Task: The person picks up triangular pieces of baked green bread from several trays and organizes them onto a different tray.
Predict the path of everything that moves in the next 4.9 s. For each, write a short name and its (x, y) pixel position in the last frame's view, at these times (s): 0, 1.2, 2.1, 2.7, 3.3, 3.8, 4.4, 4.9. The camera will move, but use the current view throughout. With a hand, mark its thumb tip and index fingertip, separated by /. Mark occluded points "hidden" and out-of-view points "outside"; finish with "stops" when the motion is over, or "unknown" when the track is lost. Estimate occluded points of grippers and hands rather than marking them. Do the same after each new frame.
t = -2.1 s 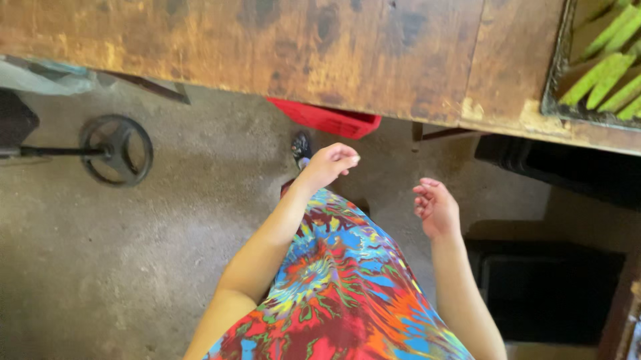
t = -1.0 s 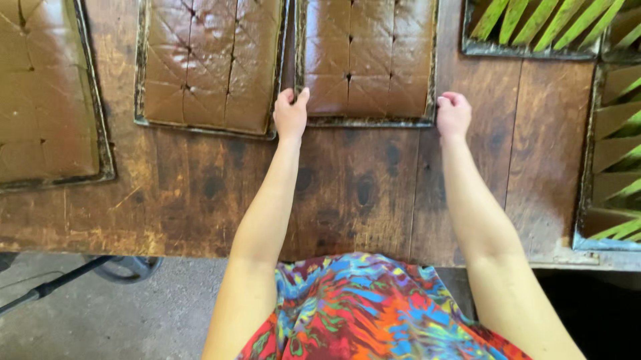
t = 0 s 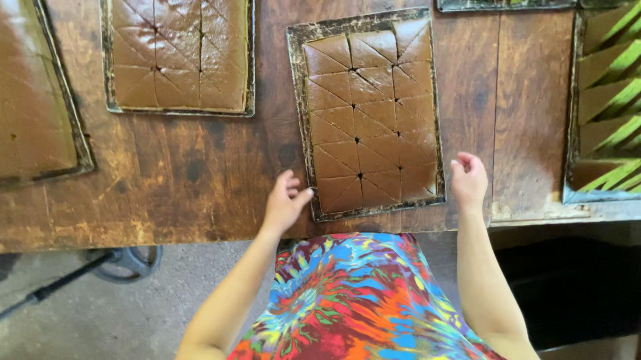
triangular green bread piece: (320, 62) (350, 90) (355, 59) stops
triangular green bread piece: (335, 48) (378, 56) (375, 59) (375, 52) stops
triangular green bread piece: (322, 98) hidden hidden hidden (351, 119) (344, 96) (353, 86) (353, 86)
triangular green bread piece: (338, 84) hidden hidden (354, 100) (374, 88) (373, 97) (372, 83) (372, 83)
triangular green bread piece: (325, 132) (325, 132) (325, 132) (325, 132) (325, 132) (325, 132) (344, 137) (360, 142)
triangular green bread piece: (340, 118) (340, 118) (340, 118) (340, 118) (340, 118) (340, 118) (356, 134) (385, 119)
left hand: (310, 192)/(290, 172) (345, 93)/(329, 91) (356, 79)/(340, 39) (355, 113)/(340, 99) (345, 120)/(336, 118) (351, 109)/(342, 83) (348, 114)/(347, 101) (353, 157)/(350, 135)
right hand: (454, 161)/(461, 153) (374, 31)/(369, 24) (370, 64)/(371, 36) (355, 114)/(358, 88) (379, 91)/(370, 69) (385, 95)/(384, 80) (367, 137)/(356, 123) (389, 121)/(389, 104)

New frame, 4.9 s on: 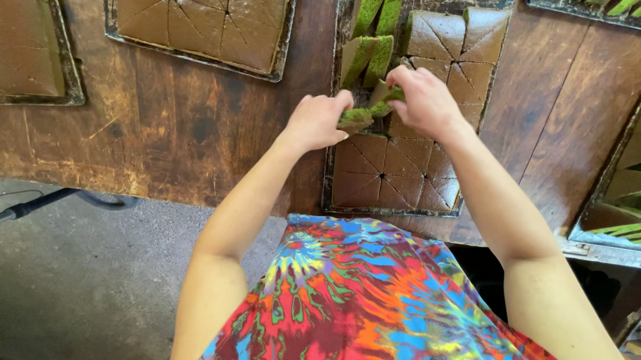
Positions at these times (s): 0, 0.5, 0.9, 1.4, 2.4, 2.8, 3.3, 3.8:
triangular green bread piece: (355, 120) (347, 95) (354, 92) (348, 90) stops
triangular green bread piece: (386, 99) (370, 95) stops
triangular green bread piece: (351, 160) (351, 160) (353, 154) (355, 148) (350, 118) (340, 111) stops
triangular green bread piece: (373, 148) (373, 148) (373, 138) (373, 128) (362, 113) stops
triangular green bread piece: (344, 195) (344, 195) (344, 195) (344, 195) hidden hidden (359, 170) (348, 164)
triangular green bread piece: (364, 183) (364, 183) (364, 183) (364, 183) (348, 172) (343, 169) (402, 152) (367, 160)
left hand: (343, 136)/(344, 110) (362, 102)/(340, 81) (358, 108)/(353, 76) (350, 158)/(347, 134) (353, 130)/(337, 109) (334, 130)/(320, 110) (350, 185)/(341, 170) (339, 169)/(350, 149)
right hand: (389, 102)/(393, 83) (391, 97)/(399, 71) (342, 146)/(357, 128) (375, 133)/(372, 109) (344, 173)/(349, 155) (350, 174)/(347, 151) (405, 149)/(415, 125) (357, 162)/(365, 142)

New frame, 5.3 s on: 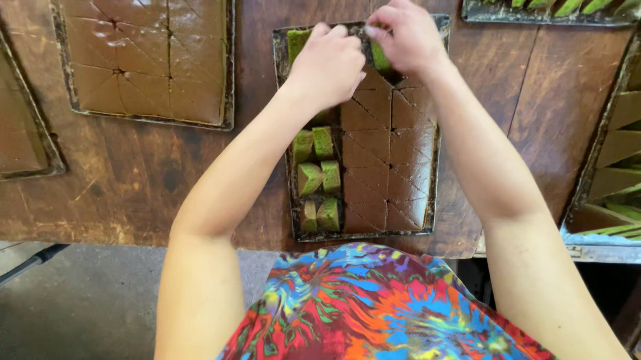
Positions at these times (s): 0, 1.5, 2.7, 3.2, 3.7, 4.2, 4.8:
triangular green bread piece: (380, 52) (392, 37) (392, 37) (392, 37) (392, 37) (392, 37) hidden
triangular green bread piece: hidden (359, 107) (366, 81) (366, 77) (367, 71) stops
triangular green bread piece: hidden (384, 82) (396, 75) stops
triangular green bread piece: hidden (362, 139) (362, 139) (362, 139) (380, 138) (365, 109) (366, 112)
triangular green bread piece: hidden (378, 131) hidden (391, 119) (392, 108) (383, 119) (384, 106)
right hand: (367, 29)/(374, 22) (378, 85)/(373, 64) (356, 142)/(364, 118) (392, 126)/(384, 111) (396, 120)/(393, 100) (394, 120)/(389, 97) (365, 169)/(369, 142)

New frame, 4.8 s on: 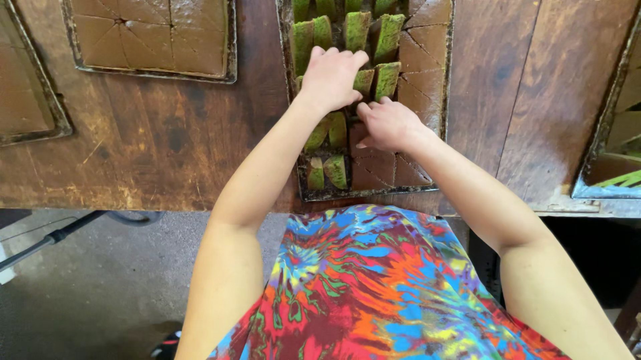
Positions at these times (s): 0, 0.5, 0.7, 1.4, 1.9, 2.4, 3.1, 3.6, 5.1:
triangular green bread piece: (359, 147) (359, 147) (372, 138) (365, 120) (337, 135) stops
triangular green bread piece: (383, 123) (385, 114) (387, 110) (386, 124) (372, 124) stops
triangular green bread piece: (371, 179) (371, 179) (371, 179) (371, 179) (371, 179) (371, 179) (347, 177) (335, 176) (345, 165)
triangular green bread piece: (388, 166) (388, 166) (388, 166) (388, 166) (388, 166) (388, 166) hidden hidden (365, 166)
left hand: (355, 99)/(358, 64) (363, 113)/(360, 91) (365, 145)/(364, 131) (375, 123)/(372, 100) (360, 116)/(359, 97) (369, 116)/(367, 85) (358, 191)/(353, 184) (355, 193)/(345, 189) (337, 162)/(344, 151)
right hand: (362, 146)/(366, 116) (395, 130)/(383, 113) (397, 128)/(394, 111) (396, 121)/(390, 102) (441, 156)/(446, 145) (407, 156)/(411, 144) (336, 161)/(335, 149) (342, 152)/(343, 137) (372, 165)/(367, 147)

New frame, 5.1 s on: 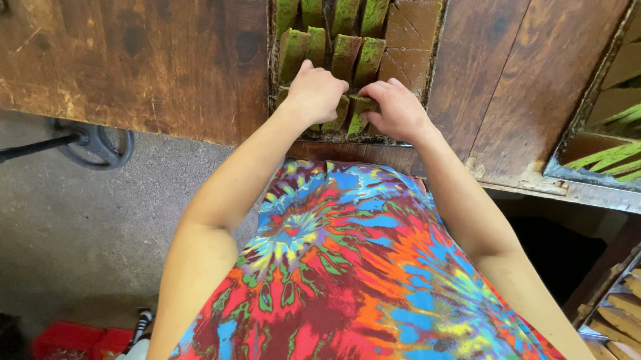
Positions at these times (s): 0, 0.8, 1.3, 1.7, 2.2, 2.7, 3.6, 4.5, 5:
triangular green bread piece: hidden hidden outside outside outside outside (473, 7) outside hidden
triangular green bread piece: hidden hidden hidden hidden hidden hidden hidden (413, 31) (458, 29)
left hand: (327, 111)/(337, 100) outside outside unknown
right hand: (365, 117)/(363, 96) outside outside outside outside outside (485, 15)/(483, 15) (418, 15)/(429, 15) (459, 38)/(479, 30)

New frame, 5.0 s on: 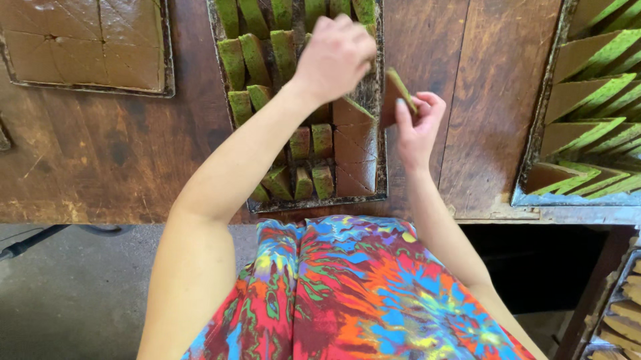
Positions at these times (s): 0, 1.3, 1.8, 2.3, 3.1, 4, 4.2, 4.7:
triangular green bread piece: (397, 98) (388, 104) (342, 99) (345, 82) stops
triangular green bread piece: (363, 135) (363, 135) (355, 128) (388, 139) (387, 149) (346, 122) stops
triangular green bread piece: (348, 151) (348, 151) (348, 151) (357, 148) (367, 115) stops
left hand: (364, 69)/(364, 56) (378, 121)/(394, 69) (340, 101)/(338, 82) (353, 151)/(353, 128) (369, 123)/(367, 102) (345, 126)/(345, 106) (344, 120)/(343, 104) (343, 118)/(342, 99)
right hand: (400, 105)/(417, 94) (413, 93)/(390, 90) (355, 130)/(371, 121) (402, 142)/(405, 135) (403, 148)/(404, 144) (359, 130)/(379, 100) (363, 130)/(382, 105) (352, 167)/(363, 146)

